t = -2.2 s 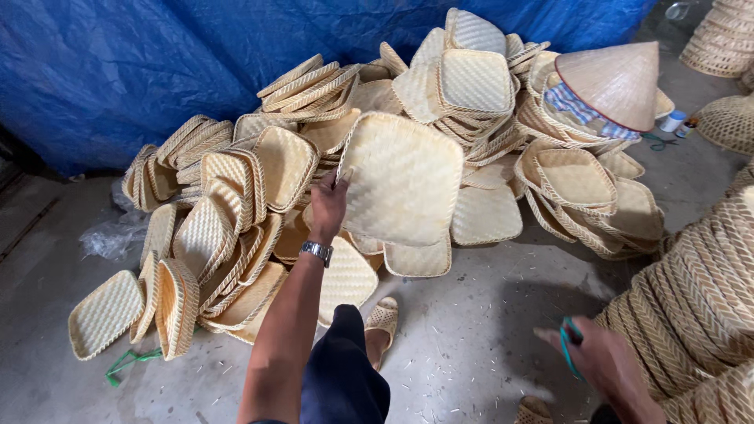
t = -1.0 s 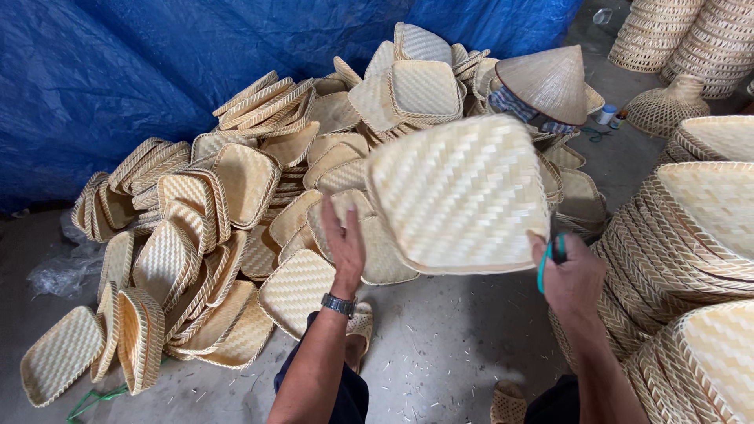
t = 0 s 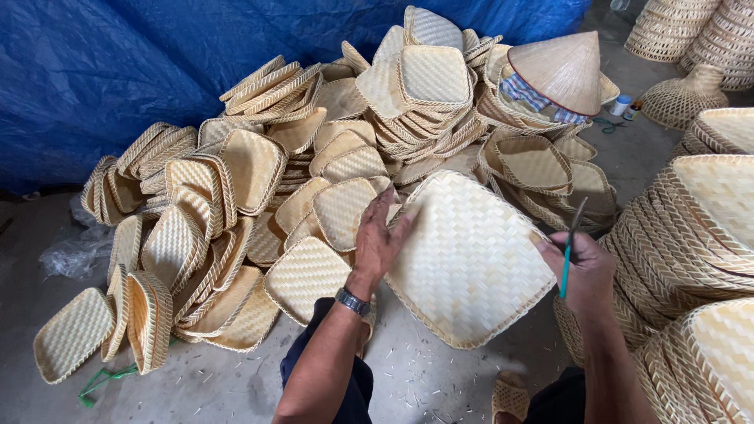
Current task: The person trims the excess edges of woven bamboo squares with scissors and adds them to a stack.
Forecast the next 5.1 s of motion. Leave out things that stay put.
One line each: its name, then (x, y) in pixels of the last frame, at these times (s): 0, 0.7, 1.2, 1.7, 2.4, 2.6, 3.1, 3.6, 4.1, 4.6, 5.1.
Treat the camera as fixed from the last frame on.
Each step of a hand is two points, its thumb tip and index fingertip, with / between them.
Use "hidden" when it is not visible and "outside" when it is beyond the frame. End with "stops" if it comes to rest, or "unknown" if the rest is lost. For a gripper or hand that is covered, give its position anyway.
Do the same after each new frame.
teal-handled scissors: (569, 247) (544, 247) (554, 241) (580, 243) (571, 244) (561, 242) (575, 246) (578, 238) (689, 308) outside outside
square woven bamboo tray: (468, 259) (428, 178) (444, 171) (472, 171) (456, 192) (456, 190) (450, 194) (482, 209) (586, 250) outside outside
left hand: (409, 217)/(385, 187) (350, 197)/(359, 189) (357, 199)/(370, 190) (469, 281)/(462, 234) (364, 203)/(380, 196) (361, 202)/(381, 194) (420, 240)/(424, 222) (452, 274)/(470, 259) (483, 285)/(495, 246) (473, 275)/(486, 248) (467, 278)/(478, 256)
right hand: (541, 245)/(549, 240) (519, 242)/(516, 236) (529, 234)/(530, 229) (556, 229)/(555, 227) (548, 237)/(541, 230) (532, 243)/(531, 231) (548, 234)/(547, 232) (557, 235)/(582, 251) (687, 300)/(692, 306) outside outside

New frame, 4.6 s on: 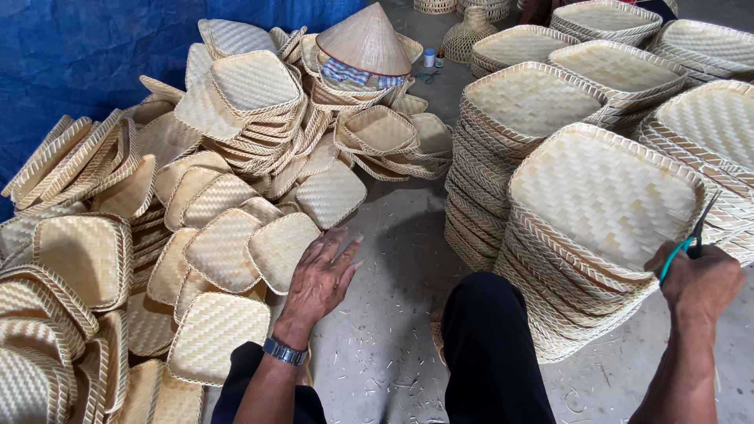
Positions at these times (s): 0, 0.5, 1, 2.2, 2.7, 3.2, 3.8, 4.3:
teal-handled scissors: (692, 239) (691, 244) (553, 249) hidden hidden (419, 263) (377, 193) (398, 183)
square woven bamboo tray: (607, 200) (612, 212) (549, 231) stops
square woven bamboo tray: (219, 338) (219, 338) (219, 338) (219, 338) (189, 335) (196, 290) (256, 188) (275, 178)
left hand: (358, 266)/(358, 236) (356, 270)/(357, 245) (241, 314)/(230, 298) (220, 377)/(212, 409) (179, 371)/(179, 373) (172, 323)/(168, 303) (198, 277)/(173, 249) (187, 274)/(209, 244)
right hand: (673, 257)/(682, 261) (677, 268)/(685, 272) (534, 242)/(546, 252) unknown

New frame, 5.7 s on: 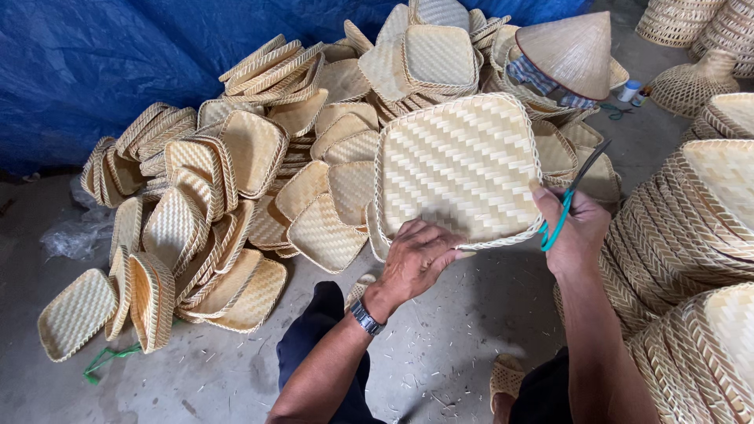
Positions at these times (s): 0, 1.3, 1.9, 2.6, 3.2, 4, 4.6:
teal-handled scissors: (568, 198) (568, 196) (580, 199) (503, 254) (487, 250) (486, 249) (590, 225)
square woven bamboo tray: (459, 173) (465, 195) (460, 162) (415, 131) (444, 137) (466, 146) (440, 164)
left hand: (460, 260)/(464, 239) (451, 250)/(462, 239) (426, 239)/(392, 197) (363, 203)/(361, 188) (376, 209)/(377, 197) (381, 213)/(383, 201) (375, 203)/(379, 189)
right hand: (539, 190)/(539, 188) (541, 188)/(540, 199) (551, 194)/(554, 193) (486, 268)/(521, 250) (478, 269)/(510, 254) (478, 264)/(513, 259) (564, 211)/(556, 207)

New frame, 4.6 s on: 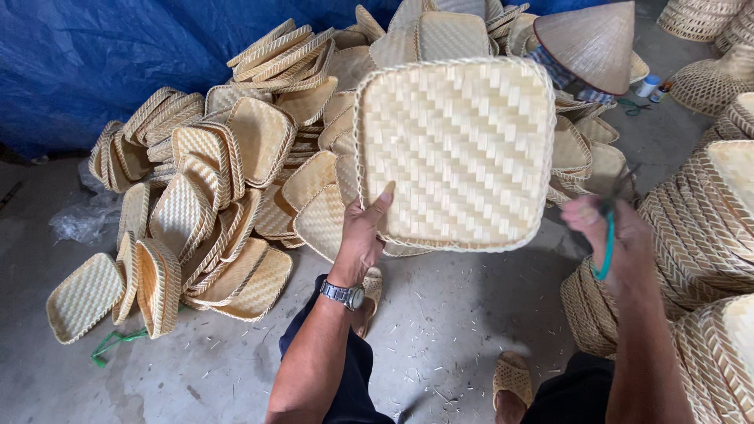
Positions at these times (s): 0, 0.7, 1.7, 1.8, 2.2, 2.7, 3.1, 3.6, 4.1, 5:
teal-handled scissors: (610, 221) (569, 214) (590, 207) (591, 208) (594, 208) (613, 211) (659, 233) outside outside (541, 307)
square woven bamboo tray: (454, 155) (475, 180) (457, 173) (458, 172) (461, 171) (463, 158) (535, 195) outside outside hidden
left hand: (386, 193)/(390, 180) (491, 267)/(509, 234) (365, 182)/(372, 170) (364, 180)/(372, 168) (363, 181)/(376, 164) (433, 216)/(437, 192) (513, 293)/(550, 282) (475, 262)/(489, 233) (469, 280)/(483, 255) (383, 258)/(375, 245)
right hand: (584, 206)/(574, 202) (544, 210)/(551, 214) (559, 211)/(559, 202) (560, 208)/(561, 201) (561, 208)/(564, 201) (591, 195)/(580, 206) (639, 224)/(651, 248) outside outside (537, 307)/(557, 310)

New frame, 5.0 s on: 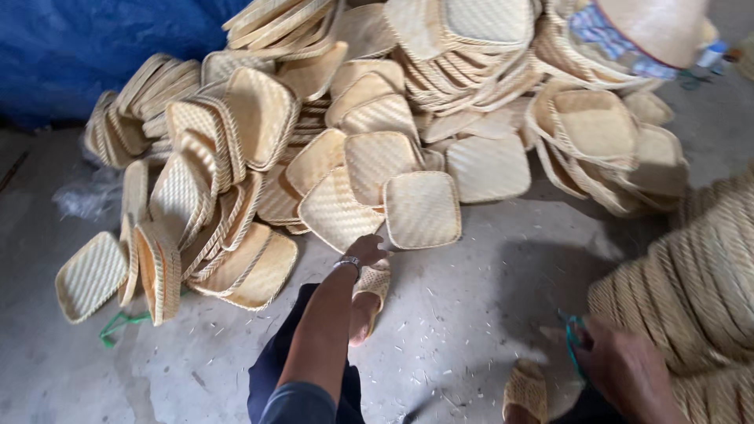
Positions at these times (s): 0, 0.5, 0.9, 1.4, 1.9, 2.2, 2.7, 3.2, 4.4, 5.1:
teal-handled scissors: (573, 337) (589, 324) (603, 314) (621, 301) (674, 246) (692, 240) (655, 246) (732, 278) (690, 278) (691, 268)
square woven bamboo tray: (422, 210) (422, 210) (427, 203) (480, 160) (549, 236) (559, 229) (544, 169) (603, 165) (560, 203) (528, 200)
left hand: (394, 254)/(386, 238) (401, 230)/(375, 227) (407, 221)/(400, 225) (401, 175)/(409, 178) (404, 202)/(417, 197) (408, 203)/(421, 197) (392, 186)/(406, 174) (468, 216)/(444, 168) (413, 185)/(440, 169) (406, 187)/(430, 169)

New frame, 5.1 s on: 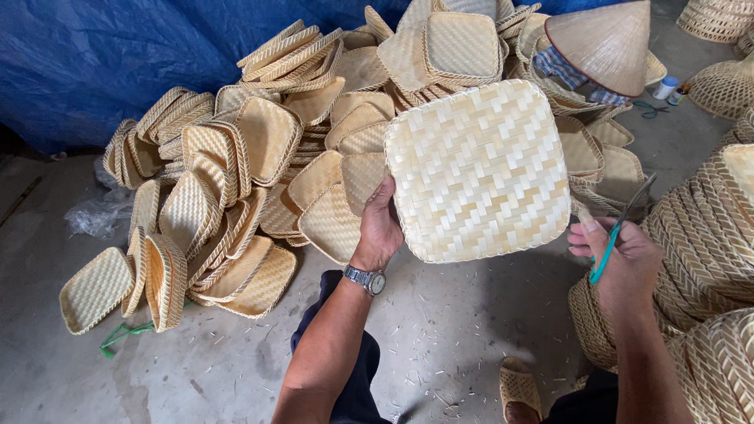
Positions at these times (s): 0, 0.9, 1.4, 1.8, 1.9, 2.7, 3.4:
teal-handled scissors: (615, 232) (634, 238) (663, 231) (700, 272) (682, 279) outside outside
square woven bamboo tray: (477, 172) (518, 200) (550, 203) (573, 248) (558, 263) (706, 305) outside
left hand: (388, 178)/(408, 165) (487, 282)/(514, 262) (509, 287)/(543, 272) (479, 220)/(464, 179) (477, 215)/(465, 177) (461, 213)/(460, 188) (478, 244)/(475, 223)
right hand: (590, 221)/(584, 221) (613, 224)/(633, 236) (647, 231)/(666, 242) (680, 264)/(712, 278) (664, 274)/(694, 284) outside outside

